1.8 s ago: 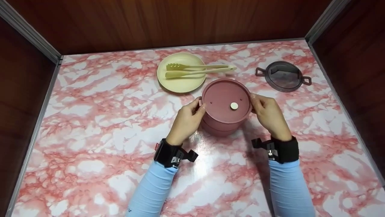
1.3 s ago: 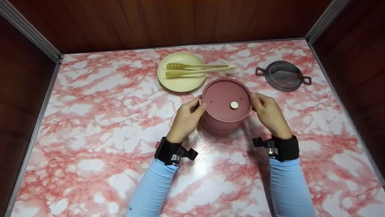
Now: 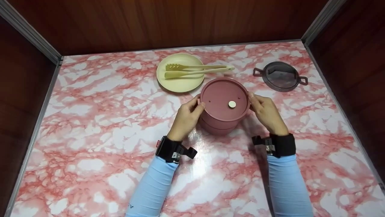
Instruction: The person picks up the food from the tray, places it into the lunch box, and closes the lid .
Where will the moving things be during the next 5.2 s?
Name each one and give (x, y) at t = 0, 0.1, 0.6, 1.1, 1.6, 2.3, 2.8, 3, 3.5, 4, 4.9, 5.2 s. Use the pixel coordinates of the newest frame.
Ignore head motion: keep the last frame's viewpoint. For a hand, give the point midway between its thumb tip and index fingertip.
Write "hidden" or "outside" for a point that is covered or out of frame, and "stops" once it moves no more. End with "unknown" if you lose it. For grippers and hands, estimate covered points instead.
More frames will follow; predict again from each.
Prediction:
smoky transparent lid with handle and side latches: (280, 76) (280, 76) (280, 76) (280, 76) (280, 76) (280, 76) (280, 76) (280, 76) (277, 75) (276, 84) (242, 81) (228, 92)
left hand: (206, 96) (206, 96) (206, 95) (207, 96) (206, 97) (205, 98) (206, 100) (207, 99) (206, 98) (207, 99) (204, 97) (194, 91)
right hand: (248, 93) (248, 92) (248, 94) (248, 95) (248, 95) (248, 95) (248, 96) (261, 84) (285, 69) (284, 75) (252, 67) (237, 79)

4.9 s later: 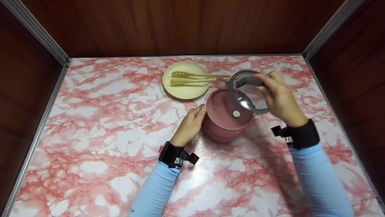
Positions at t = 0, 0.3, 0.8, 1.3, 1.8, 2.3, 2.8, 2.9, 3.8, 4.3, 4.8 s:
smoky transparent lid with handle and side latches: (248, 92) (235, 101) (228, 107) (227, 107) (227, 108) (231, 107) stops
left hand: (209, 105) (200, 99) (200, 99) (197, 97) (199, 97) (217, 108) (217, 107) (216, 107) stops
right hand: (258, 79) (243, 89) (233, 96) (232, 97) (232, 97) (262, 87) (255, 97) stops

